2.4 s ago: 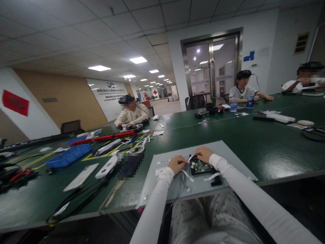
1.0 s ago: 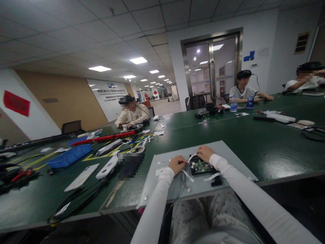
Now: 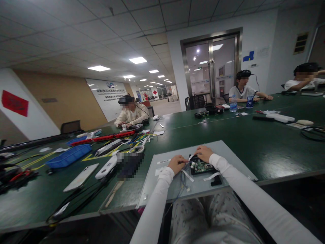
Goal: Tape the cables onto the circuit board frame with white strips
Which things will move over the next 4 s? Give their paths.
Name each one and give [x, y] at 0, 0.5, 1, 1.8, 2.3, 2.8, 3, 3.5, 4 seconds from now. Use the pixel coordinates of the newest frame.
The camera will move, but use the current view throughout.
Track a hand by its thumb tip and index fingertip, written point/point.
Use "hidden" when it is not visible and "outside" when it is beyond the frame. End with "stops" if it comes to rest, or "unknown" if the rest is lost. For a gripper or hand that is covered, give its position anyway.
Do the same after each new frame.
left hand: [184, 164]/[189, 162] [184, 164]/[189, 162] [183, 163]/[188, 163] [182, 162]/[187, 164] [183, 164]/[189, 162] [183, 164]/[190, 162] [183, 164]/[189, 163] [182, 166]/[182, 156] [182, 169]/[182, 157]

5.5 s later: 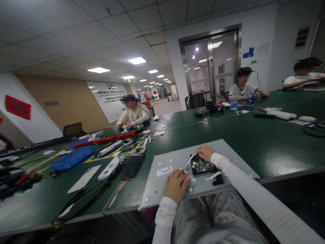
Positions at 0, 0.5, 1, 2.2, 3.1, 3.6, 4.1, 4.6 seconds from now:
left hand: [188, 179]/[190, 174] [189, 180]/[190, 175] [188, 179]/[189, 173] [189, 181]/[189, 173] [189, 181]/[191, 176] [190, 183]/[191, 175] [209, 191]/[211, 178] [216, 184]/[219, 178]
right hand: [200, 155]/[196, 155] [200, 154]/[196, 155] [200, 154]/[196, 155] [200, 155]/[196, 155] [201, 154]/[197, 154] [211, 161]/[205, 160] [229, 171]/[221, 169] [227, 175]/[219, 174]

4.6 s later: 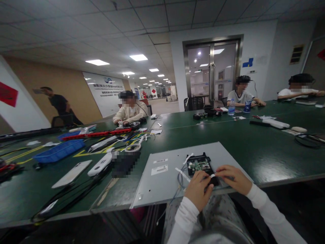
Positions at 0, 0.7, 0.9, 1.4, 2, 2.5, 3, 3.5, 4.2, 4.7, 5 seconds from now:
left hand: [212, 186]/[215, 180] [212, 188]/[215, 180] [212, 188]/[215, 181] [212, 188]/[214, 180] [212, 186]/[214, 182] [208, 182]/[210, 184] [207, 181]/[208, 183] [207, 182]/[208, 182] [208, 183]/[210, 183] stops

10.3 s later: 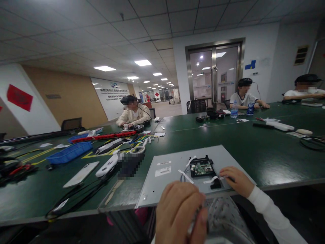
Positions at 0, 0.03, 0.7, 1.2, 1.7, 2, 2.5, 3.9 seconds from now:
grey metal panel with circuit board: [192, 176] [192, 176] [192, 176] [192, 176] [193, 176] [193, 176] [191, 175] [196, 169]
right hand: [227, 178]/[220, 177] [227, 178]/[220, 177] [222, 199]/[211, 167] [220, 199]/[210, 167] [219, 196]/[210, 167] [218, 194]/[210, 165] [219, 196]/[210, 166] [219, 189]/[214, 164]

